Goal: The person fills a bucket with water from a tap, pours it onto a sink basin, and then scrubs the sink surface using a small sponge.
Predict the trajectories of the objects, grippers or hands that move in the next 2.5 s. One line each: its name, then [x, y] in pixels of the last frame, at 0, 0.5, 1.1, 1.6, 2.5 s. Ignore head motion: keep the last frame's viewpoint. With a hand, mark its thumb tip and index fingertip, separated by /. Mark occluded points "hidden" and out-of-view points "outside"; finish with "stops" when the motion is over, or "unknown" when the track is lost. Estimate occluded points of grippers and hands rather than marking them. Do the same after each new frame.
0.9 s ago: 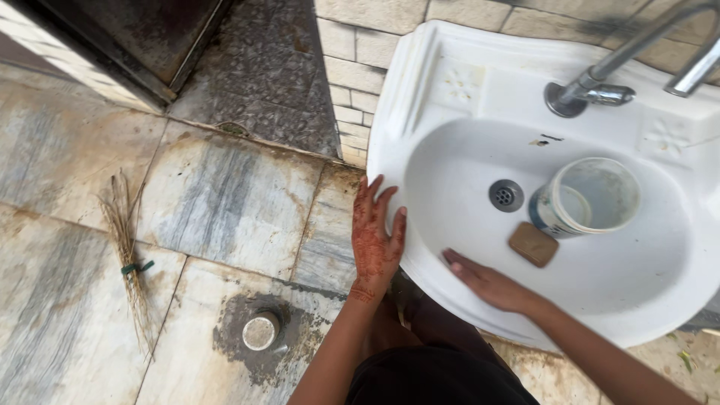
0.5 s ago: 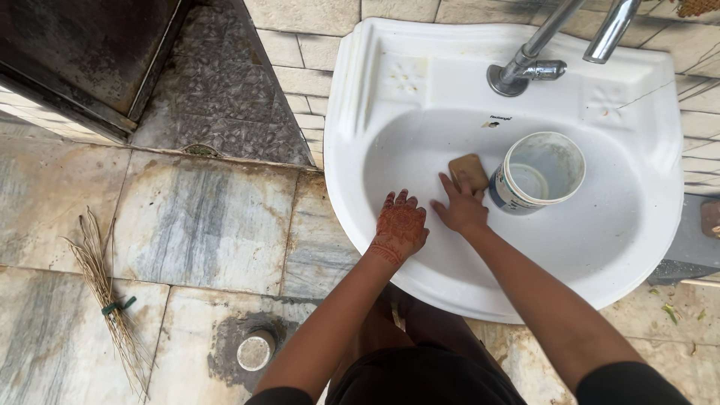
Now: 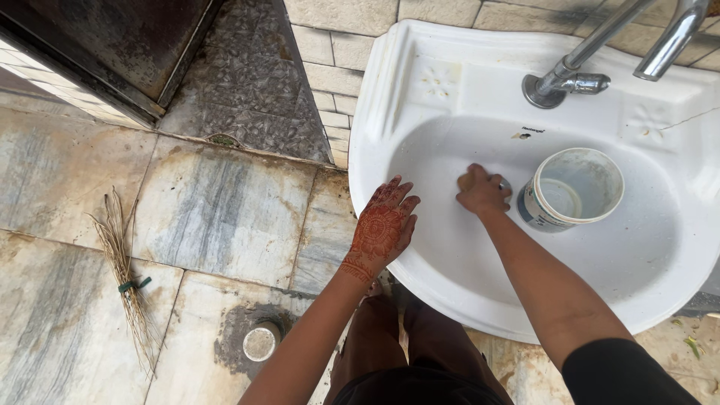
small brown sponge: [477, 183] [386, 204] [374, 196] [363, 190] [423, 286]
left hand: [412, 213]/[415, 199] [347, 198]/[349, 185] [321, 203]/[326, 190] [329, 197]/[334, 187] [352, 189]/[370, 177]
right hand: [460, 198]/[474, 166] [374, 212]/[379, 187] [357, 209]/[339, 191] [352, 207]/[352, 186] [406, 291]/[395, 263]

